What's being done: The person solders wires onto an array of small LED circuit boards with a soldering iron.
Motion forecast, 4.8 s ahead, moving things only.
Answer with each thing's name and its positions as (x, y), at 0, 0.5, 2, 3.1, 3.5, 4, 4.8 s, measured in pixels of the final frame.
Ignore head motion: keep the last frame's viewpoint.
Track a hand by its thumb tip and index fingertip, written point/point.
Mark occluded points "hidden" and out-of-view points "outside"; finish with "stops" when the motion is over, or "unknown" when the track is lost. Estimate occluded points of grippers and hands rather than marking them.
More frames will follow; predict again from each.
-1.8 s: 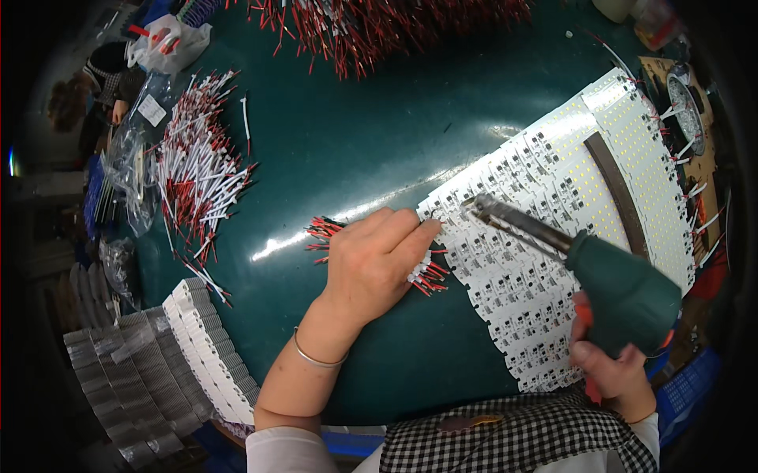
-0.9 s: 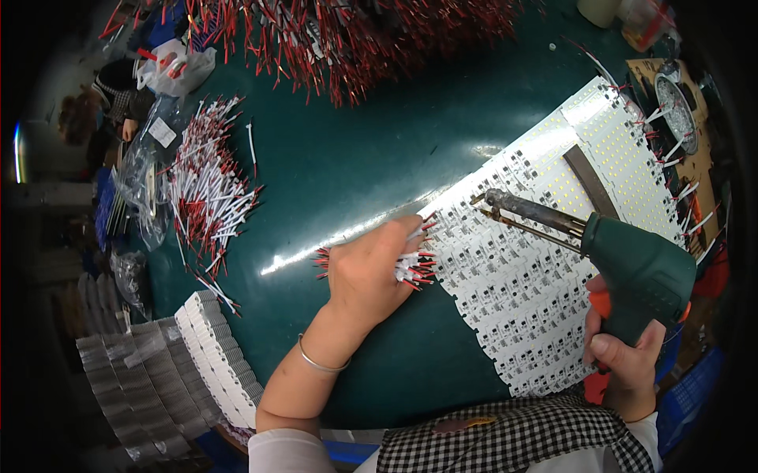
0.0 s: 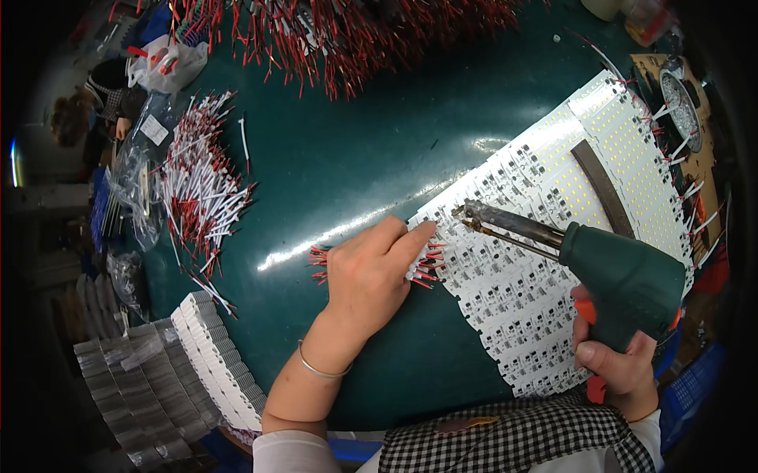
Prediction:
green soldering gun: (608, 268) (580, 278) (603, 287) (601, 291) (686, 271) (623, 271) (611, 273)
bunch of red and white wires: (379, 264) (380, 267) (380, 264) (384, 269) (381, 268) (390, 263) (396, 270)
left hand: (404, 253)/(424, 228) (408, 256)/(424, 229) (406, 254)/(432, 231) (420, 259)/(437, 233) (412, 255)/(432, 226) (413, 249)/(438, 226) (418, 260)/(442, 226)
right hand: (577, 351)/(589, 277) (556, 353)/(558, 296) (569, 366)/(582, 299) (561, 366)/(571, 315) (638, 355)/(652, 281) (595, 349)/(607, 276) (574, 361)/(594, 284)

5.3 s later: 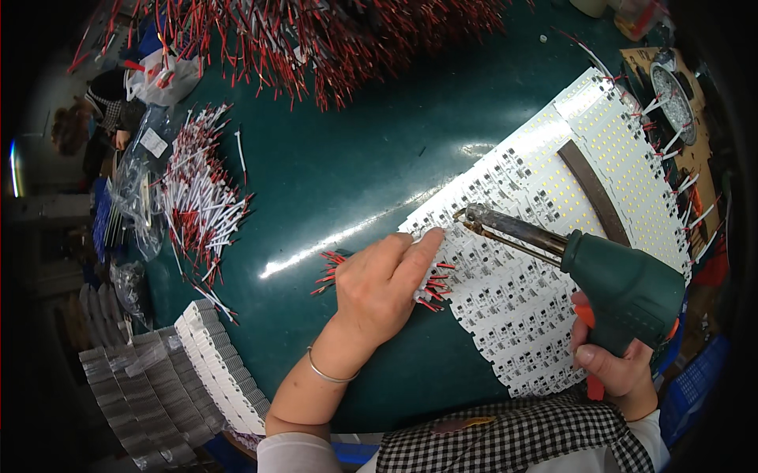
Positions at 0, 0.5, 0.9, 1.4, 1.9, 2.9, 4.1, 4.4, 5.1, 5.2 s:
green soldering gun: (609, 277) (603, 286) (595, 288) (596, 288) (615, 273) (583, 280) (573, 281) (568, 283) (594, 281) (594, 284)
right hand: (573, 360)/(589, 288) (569, 371)/(580, 303) (565, 373)/(572, 311) (565, 368)/(573, 307) (576, 357)/(586, 288) (560, 349)/(564, 292) (557, 348)/(556, 293) (552, 346)/(550, 303) (562, 357)/(569, 301) (563, 357)/(569, 302)

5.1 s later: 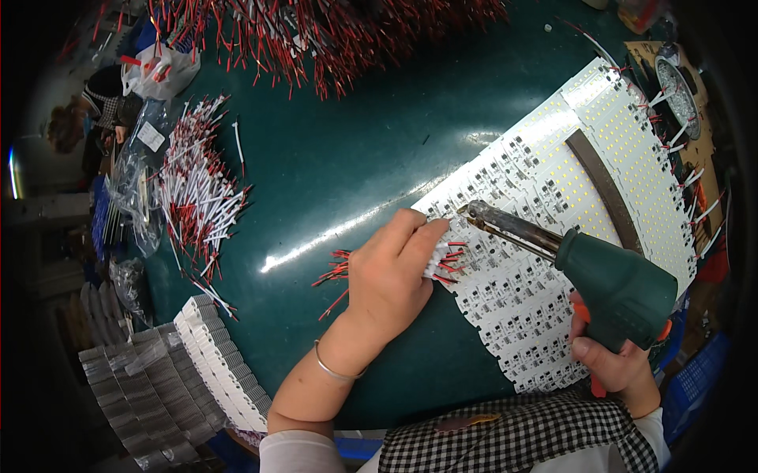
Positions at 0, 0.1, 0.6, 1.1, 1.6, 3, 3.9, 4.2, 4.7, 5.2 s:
green soldering gun: (602, 274) (602, 277) (586, 283) (575, 283) (591, 278) (637, 293) (588, 278) (585, 278) (634, 276) (619, 298)
right hand: (569, 352)/(576, 294) (570, 352)/(577, 296) (566, 348)/(568, 306) (557, 343)/(557, 314) (564, 355)/(568, 295) (598, 363)/(619, 294) (563, 346)/(564, 299) (561, 344)/(561, 310) (583, 352)/(602, 281) (577, 370)/(587, 309)

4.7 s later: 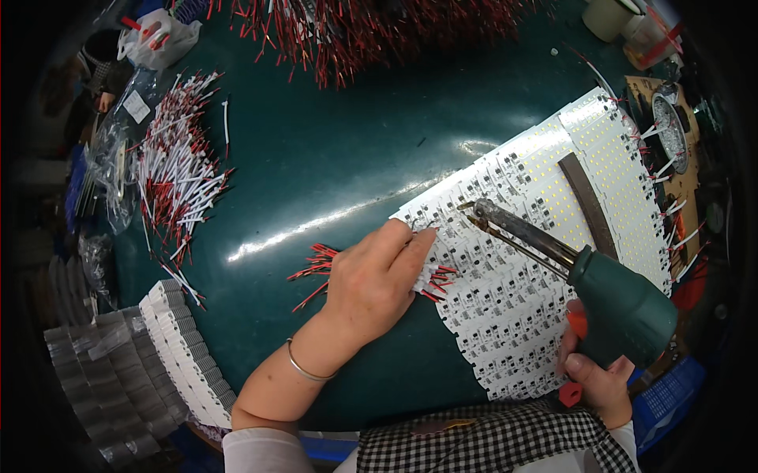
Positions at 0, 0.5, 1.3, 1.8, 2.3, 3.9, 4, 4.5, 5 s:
green soldering gun: (611, 292) (594, 312) (568, 311) (634, 294) (645, 280) (573, 282) (573, 281) (587, 280) (605, 291)
left hand: (407, 260)/(427, 233) (407, 254)/(426, 233) (417, 255)/(430, 237) (412, 256)/(428, 236) (405, 238)/(425, 223) (402, 245)/(435, 219) (403, 246)/(435, 219) (405, 247)/(435, 219) (406, 240)/(435, 215)
right hand: (560, 361)/(579, 296) (551, 379)/(563, 322) (542, 369)/(545, 329) (592, 361)/(605, 298) (607, 355)/(623, 280) (552, 345)/(554, 300) (552, 343)/(555, 304) (553, 353)/(559, 309) (561, 374)/(581, 301)

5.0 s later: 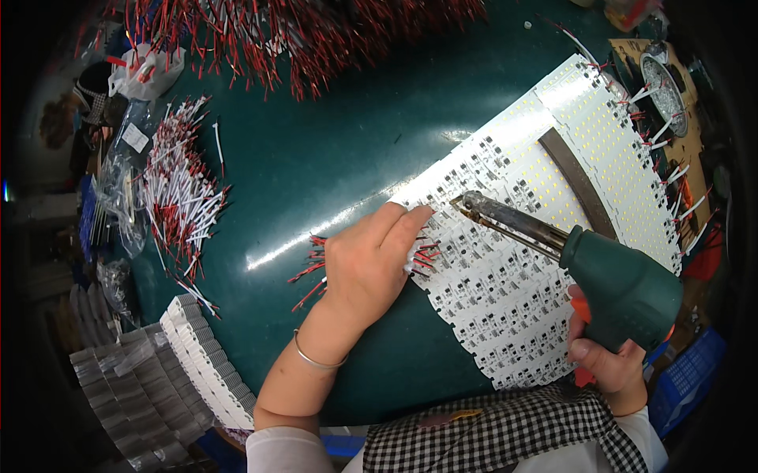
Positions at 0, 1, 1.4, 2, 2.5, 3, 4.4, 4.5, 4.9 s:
green soldering gun: (606, 273) (573, 287) (661, 255) (617, 248) (609, 253) (582, 255) (596, 279) (593, 277) (581, 283)
left hand: (396, 235)/(420, 208) (403, 240)/(426, 219) (396, 245)/(424, 217) (408, 227)/(422, 208) (403, 238)/(428, 205) (414, 235)/(429, 208) (418, 232)/(435, 213) stops
right hand: (563, 364)/(581, 284) (552, 352)/(553, 307) (624, 343)/(648, 268) (593, 328)/(605, 255) (580, 334)/(594, 261) (563, 326)/(565, 292) (567, 354)/(574, 294) (566, 350)/(570, 295) (562, 342)/(563, 299)

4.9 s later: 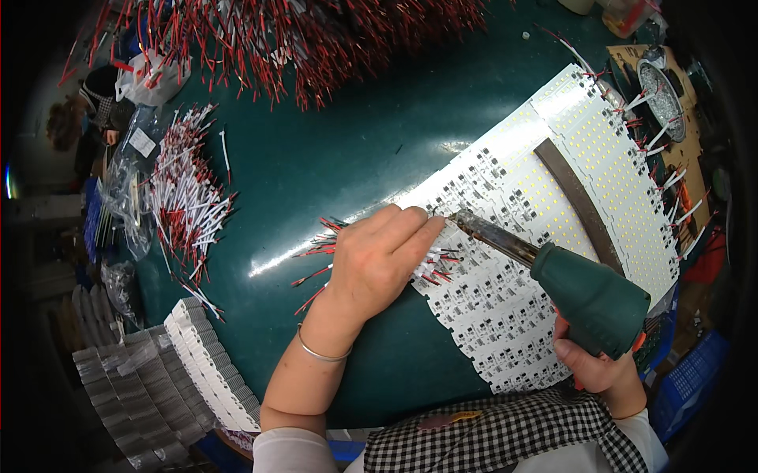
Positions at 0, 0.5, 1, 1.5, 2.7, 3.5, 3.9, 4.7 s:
green soldering gun: (577, 289) (577, 287) (691, 249) (628, 245) (608, 251) (577, 258) (571, 263) (606, 277)
left hand: (417, 242)/(438, 220) (419, 242)/(438, 222) (419, 244)/(436, 223) (404, 217)/(408, 202) (402, 237)/(434, 208) (410, 240)/(440, 204) (410, 242)/(439, 203) (401, 235)/(441, 210)
right hand: (559, 346)/(559, 304) (561, 350)/(561, 311) (651, 333)/(671, 257) (601, 326)/(610, 253) (580, 331)/(592, 259) (563, 327)/(563, 278) (561, 325)/(563, 283) (572, 358)/(584, 290)

